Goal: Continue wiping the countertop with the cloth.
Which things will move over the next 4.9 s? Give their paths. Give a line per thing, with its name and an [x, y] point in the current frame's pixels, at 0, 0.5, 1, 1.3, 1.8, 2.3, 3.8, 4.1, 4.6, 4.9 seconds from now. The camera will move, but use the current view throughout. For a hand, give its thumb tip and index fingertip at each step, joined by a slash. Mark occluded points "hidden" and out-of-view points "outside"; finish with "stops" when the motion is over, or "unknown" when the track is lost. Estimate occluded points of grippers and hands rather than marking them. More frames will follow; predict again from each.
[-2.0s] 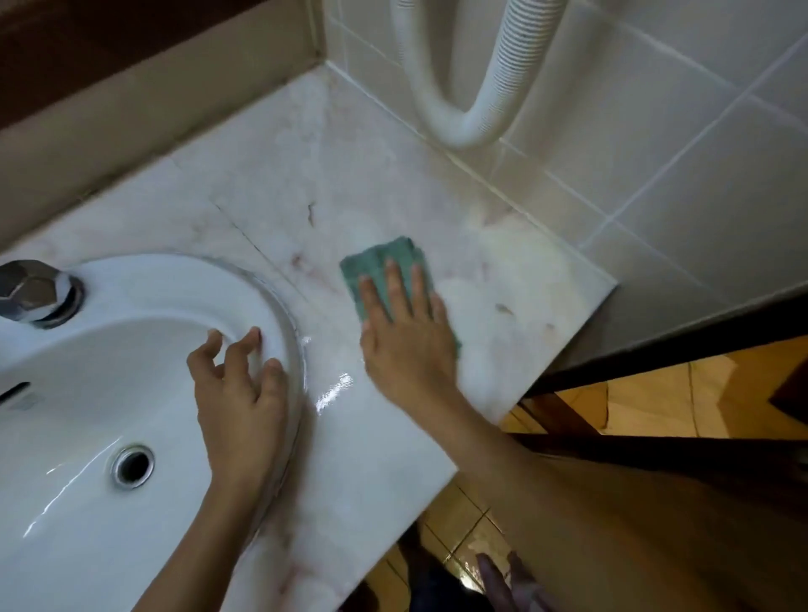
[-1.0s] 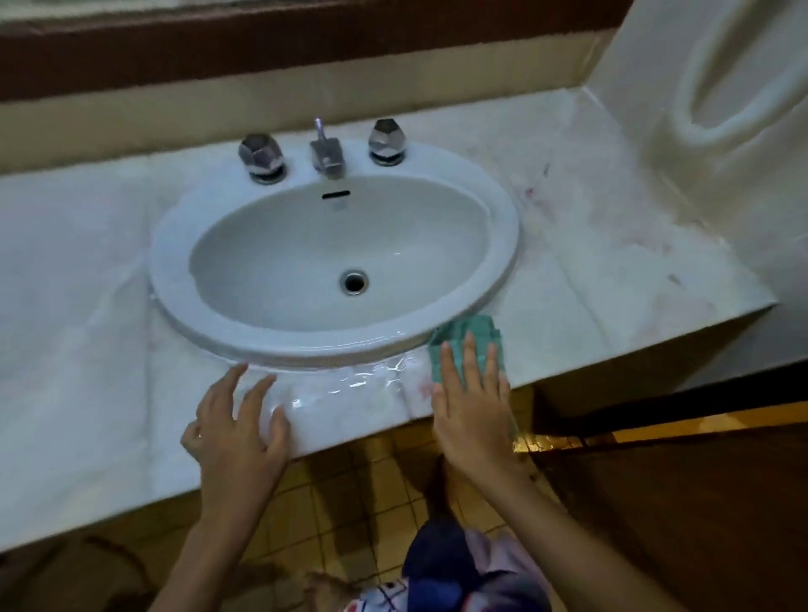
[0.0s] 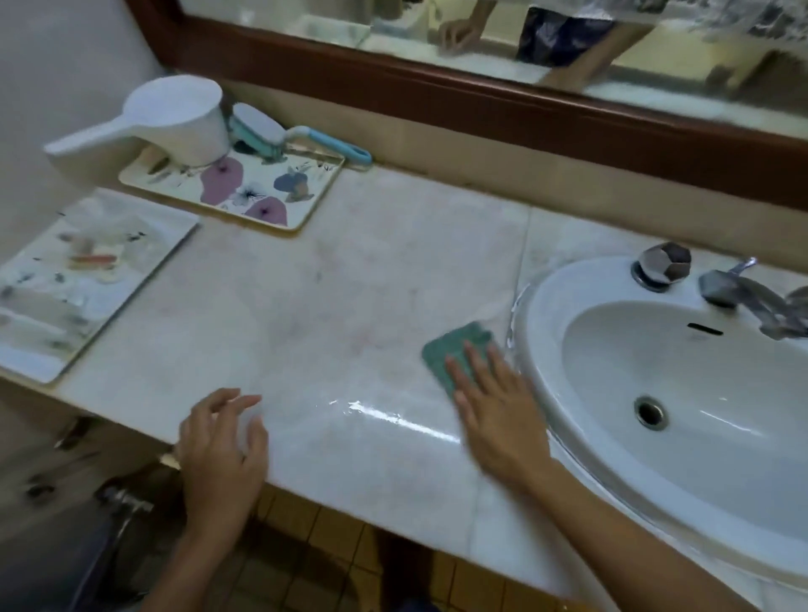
green cloth: [465, 362] [366, 295] [398, 319] [357, 327] [345, 299] [312, 397] [499, 453] [480, 372] [433, 232] [389, 301]
left hand: [257, 423]/[258, 403] [212, 384]/[209, 364] [213, 382]/[210, 364] [214, 382]/[212, 364] [215, 382]/[209, 365] [199, 389]/[209, 364] [349, 418]/[353, 392] [355, 420]/[354, 393] [352, 419]/[355, 392] [347, 419]/[354, 394]
right hand: [460, 393]/[452, 358] [344, 320]/[349, 289] [401, 343]/[387, 317] [367, 309]/[346, 309] [341, 321]/[332, 286] [308, 438]/[285, 397] [487, 488]/[490, 433] [453, 381]/[474, 341] [409, 235]/[426, 216] [391, 322]/[382, 290]

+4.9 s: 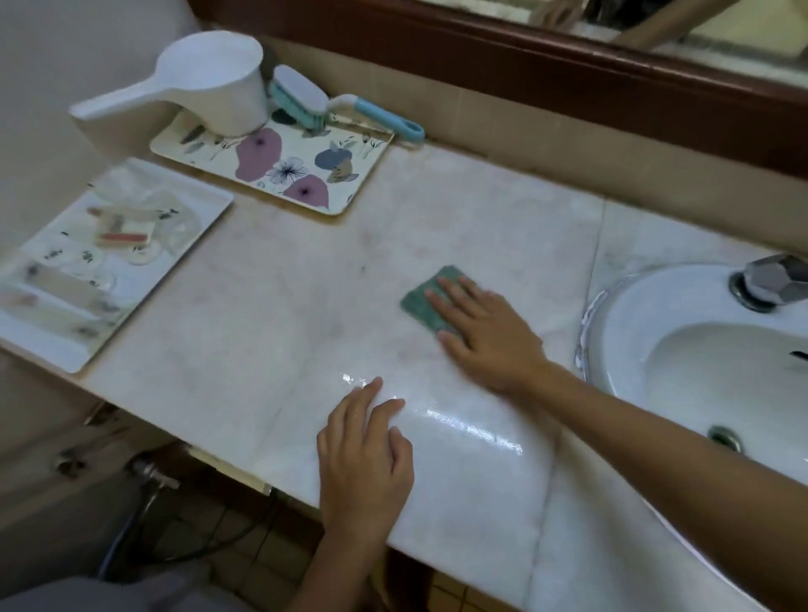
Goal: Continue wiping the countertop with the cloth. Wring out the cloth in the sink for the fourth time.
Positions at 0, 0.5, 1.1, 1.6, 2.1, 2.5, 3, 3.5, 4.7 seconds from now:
green cloth: [442, 303] [523, 397] [681, 581] outside outside outside outside outside outside
left hand: [392, 436]/[400, 408] [393, 439]/[401, 411] [442, 465]/[448, 427] outside outside outside outside outside outside
right hand: [444, 328]/[434, 289] [515, 427]/[510, 373] [719, 563]/[675, 527] outside outside outside outside outside outside

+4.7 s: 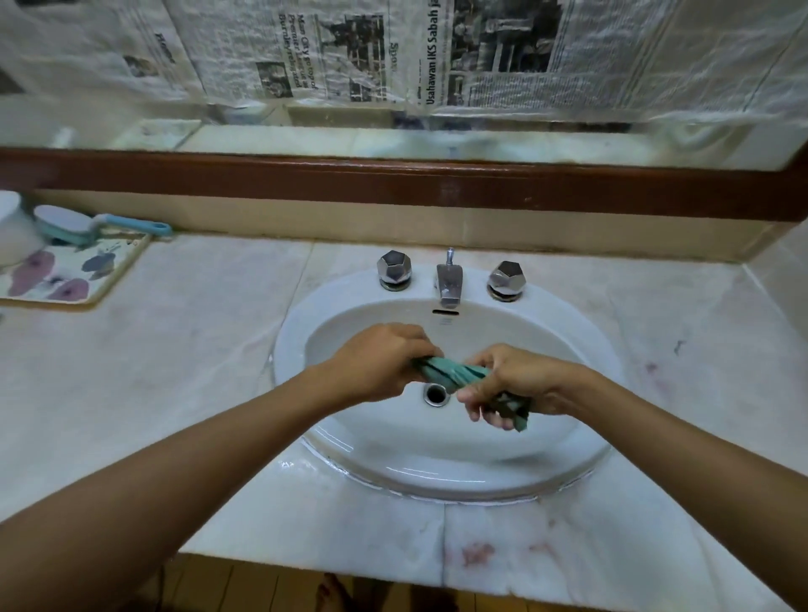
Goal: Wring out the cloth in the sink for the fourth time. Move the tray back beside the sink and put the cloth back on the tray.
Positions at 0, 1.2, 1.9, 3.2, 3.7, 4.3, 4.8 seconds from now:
green cloth: [462, 379] [46, 389] [62, 391] stops
white tray of toiletries: outside outside outside outside [157, 510] [550, 447] [657, 314]
left hand: [424, 374]/[436, 357] outside outside outside [117, 442]/[131, 424] [452, 382]/[459, 381] [556, 308]/[560, 309]
right hand: [455, 402]/[459, 395] [62, 395]/[14, 384] outside [38, 366]/[53, 348] [316, 553]/[319, 527] [717, 527]/[740, 519] [748, 348]/[785, 347]

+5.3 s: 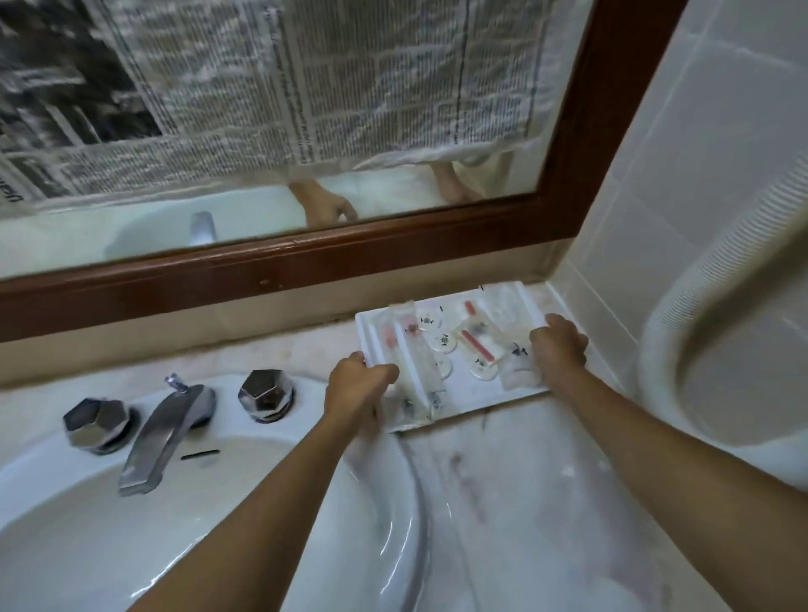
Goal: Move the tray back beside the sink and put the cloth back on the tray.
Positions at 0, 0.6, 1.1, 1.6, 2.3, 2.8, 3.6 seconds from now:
white tray of toiletries: [454, 353] [464, 348] [312, 497] hidden hidden hidden hidden
left hand: [394, 374]/[384, 376] [382, 393]/[367, 364] outside outside outside outside outside
right hand: [545, 334]/[547, 318] [501, 354]/[504, 323] outside outside outside outside outside

